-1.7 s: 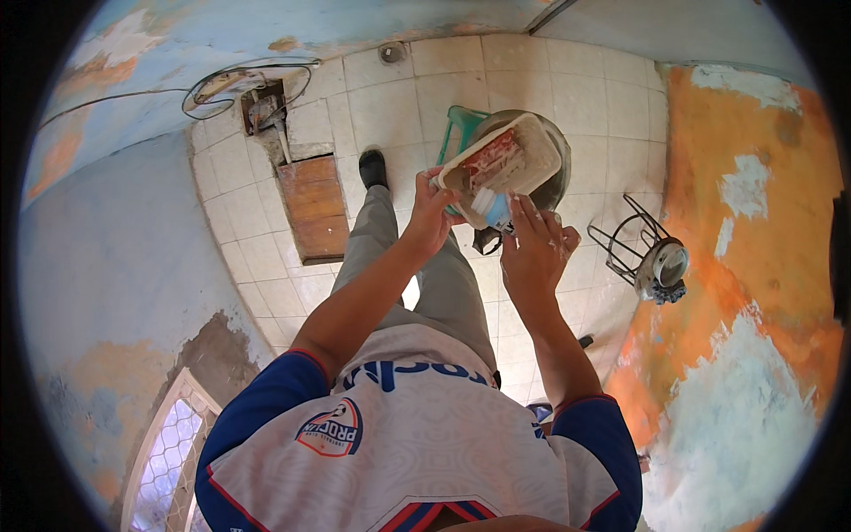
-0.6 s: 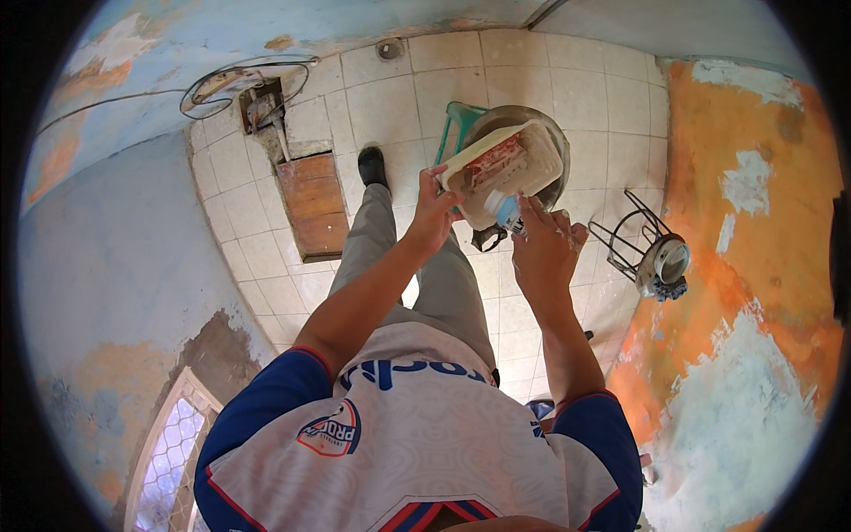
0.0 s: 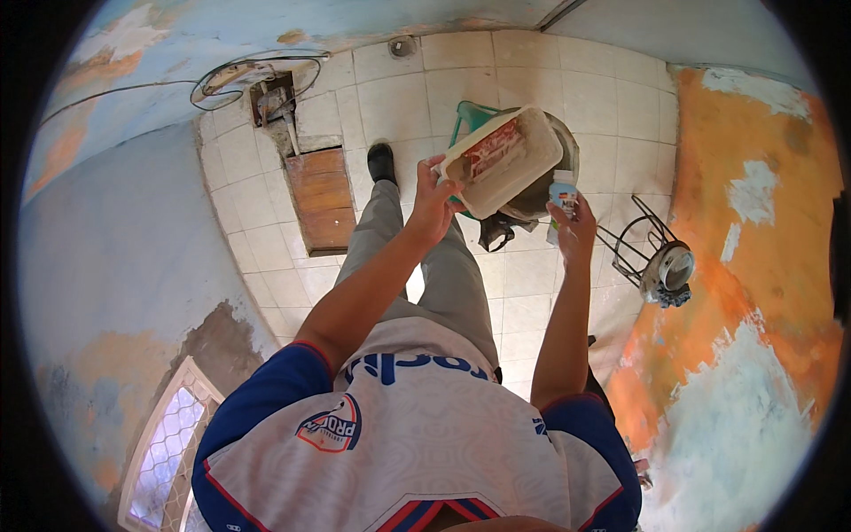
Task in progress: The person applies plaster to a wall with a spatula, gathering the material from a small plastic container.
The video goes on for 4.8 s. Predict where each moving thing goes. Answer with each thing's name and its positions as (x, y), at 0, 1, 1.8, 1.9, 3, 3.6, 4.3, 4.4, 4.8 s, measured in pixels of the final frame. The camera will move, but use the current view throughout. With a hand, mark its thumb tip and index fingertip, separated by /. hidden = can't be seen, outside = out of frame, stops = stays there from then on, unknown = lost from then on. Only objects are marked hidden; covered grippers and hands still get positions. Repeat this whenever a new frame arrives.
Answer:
beige rectangular plastic container: (501, 161) (456, 215) (250, 304) (235, 308) (204, 340) (223, 349) (217, 345) stops
red plaster-stained spatula: (492, 148) (454, 214) (231, 312) (218, 327) (195, 311) (223, 304) (226, 319) (217, 305) (208, 316)
small bottle with blue label: (561, 203) hidden hidden hidden hidden (315, 325) stops
left hand: (458, 185)/(446, 159) (387, 261)/(375, 210) (230, 335)/(225, 292) (218, 338)/(213, 296) (189, 349)/(179, 314) (207, 355)/(193, 318) (200, 353)/(192, 313) stops
right hand: (549, 206)/(565, 193) (465, 221)/(474, 189) (254, 328)/(245, 317) (238, 341)/(229, 332) (203, 321)/(203, 310) (237, 316)/(228, 301) (231, 327)/(229, 312) (228, 318)/(223, 300) (222, 329)/(215, 315)

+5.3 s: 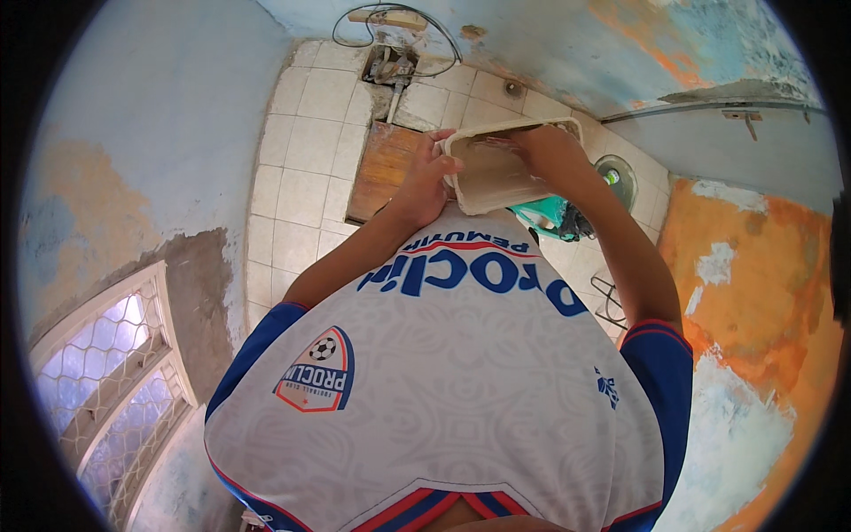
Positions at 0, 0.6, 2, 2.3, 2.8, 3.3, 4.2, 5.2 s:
beige rectangular plastic container: (512, 164) (508, 151) (524, 158) (552, 169) (612, 175) (630, 190) (636, 188) (630, 181)
red plaster-stained spatula: (505, 142) (495, 134) (514, 140) (540, 147) (613, 166) (627, 175) (631, 168) (616, 172)
left hand: (454, 163)/(453, 134) (445, 160)/(444, 128) (463, 173)/(457, 135) (495, 176)/(489, 139) (568, 179)/(557, 142) (593, 191)/(580, 158) (601, 192)/(587, 160) (600, 186)/(581, 157)
right hand: (528, 153)/(514, 145) (521, 143)/(506, 135) (536, 157)/(524, 147) (563, 162)/(550, 154) (632, 177)/(616, 159) (638, 183)/(626, 168) (644, 181)/(635, 174) (629, 189)/(621, 184)

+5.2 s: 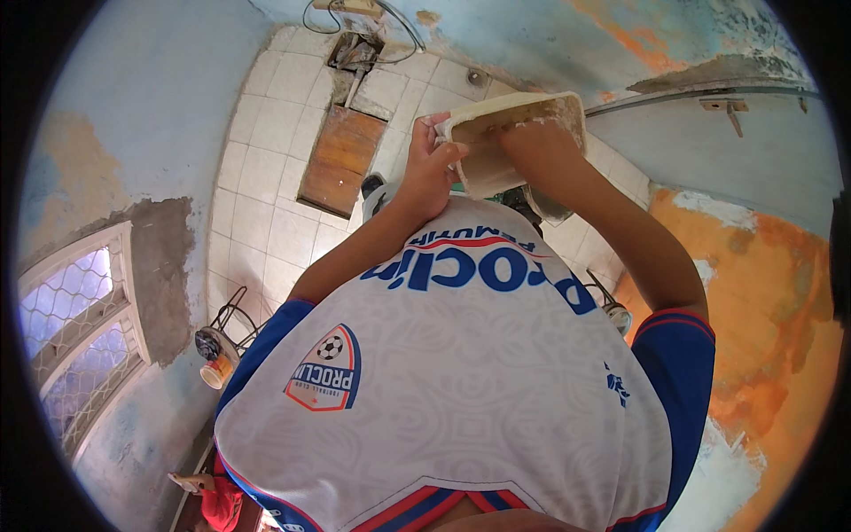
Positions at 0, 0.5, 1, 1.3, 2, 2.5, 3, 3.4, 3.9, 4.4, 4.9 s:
beige rectangular plastic container: (512, 142) (512, 145) (497, 140) (485, 138) (435, 127) (392, 128) (356, 123) (347, 129) (350, 127) (397, 126) (465, 136)
red plaster-stained spatula: (497, 134) (492, 137) (477, 136) (450, 136) (419, 119) (374, 116) (348, 108) (330, 113) (343, 114) (383, 109) (439, 144)
left hand: (459, 145)/(449, 117) (458, 146)/(451, 127) (439, 147)/(436, 122) (419, 144)/(422, 116) (365, 132)/(376, 104) (328, 131)/(343, 105) (298, 131)/(315, 99) (290, 134)/(308, 107) (293, 136)/(310, 106) (332, 133)/(349, 101) (397, 139)/(405, 110)
right hand: (516, 155)/(507, 149) (512, 152)/(505, 148) (499, 152)/(487, 141) (467, 152)/(448, 140) (446, 138)/(426, 125) (393, 129)/(372, 120) (363, 129)/(359, 120) (343, 130)/(337, 118) (355, 134)/(347, 121) (389, 128)/(384, 115) (464, 152)/(445, 143)

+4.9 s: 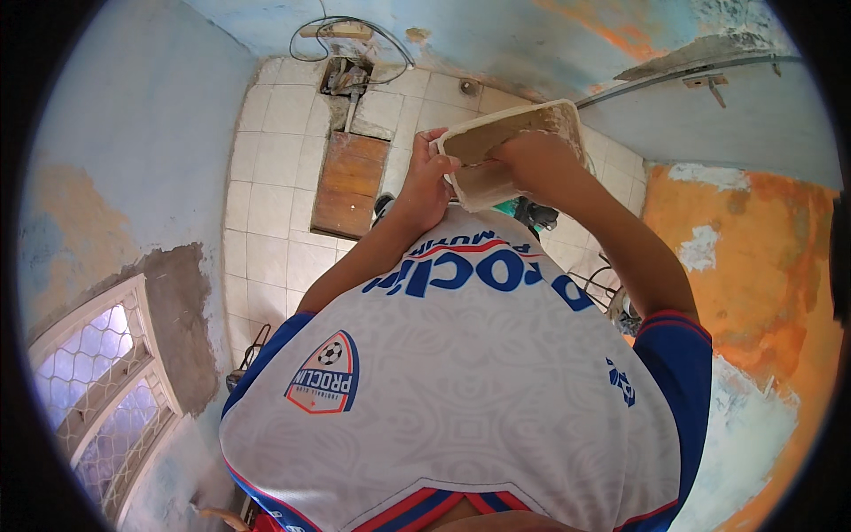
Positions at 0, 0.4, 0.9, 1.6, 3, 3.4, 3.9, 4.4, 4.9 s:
beige rectangular plastic container: (511, 153) (547, 162) (550, 155) (490, 128) (379, 135) (366, 132) (370, 140) (376, 131) (377, 130)
red plaster-stained spatula: (487, 162) (523, 144) (527, 143) (466, 134) (375, 130) (358, 123) (363, 132) (370, 118) (372, 120)
left hand: (452, 162)/(448, 133) (494, 173)/(485, 138) (502, 169)/(491, 139) (428, 141)/(421, 114) (332, 160)/(323, 122) (307, 154)/(311, 122) (311, 158)/(313, 127) (316, 150)/(315, 120) (319, 149)/(317, 122)
right hand: (511, 167)/(491, 161) (541, 155)/(534, 151) (548, 154)/(541, 145) (492, 133)/(467, 124) (406, 134)/(389, 124) (380, 131)/(369, 122) (384, 137)/(371, 130) (393, 129)/(383, 120) (398, 132)/(393, 123)

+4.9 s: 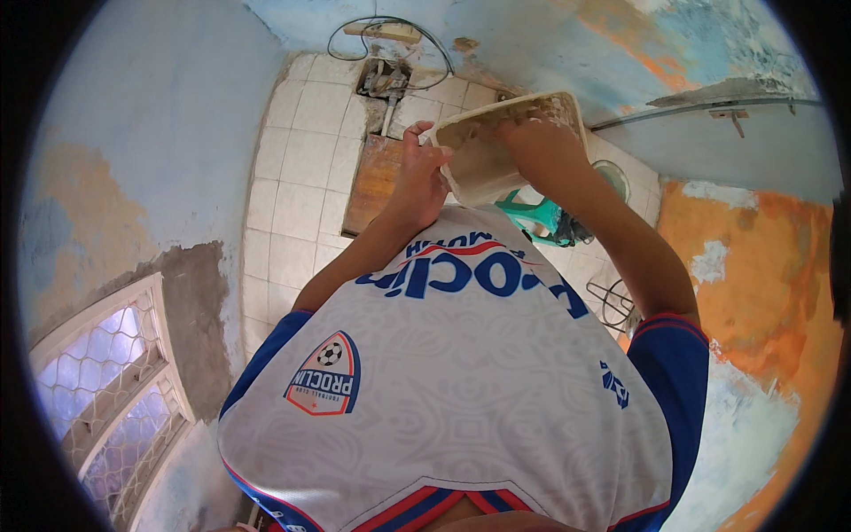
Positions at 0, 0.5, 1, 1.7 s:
red plaster-stained spatula: (493, 134) (493, 134) (470, 131) (476, 133)
right hand: (521, 151)/(514, 141) (512, 149)/(504, 145) (492, 147)/(480, 140) (506, 145)/(480, 134)

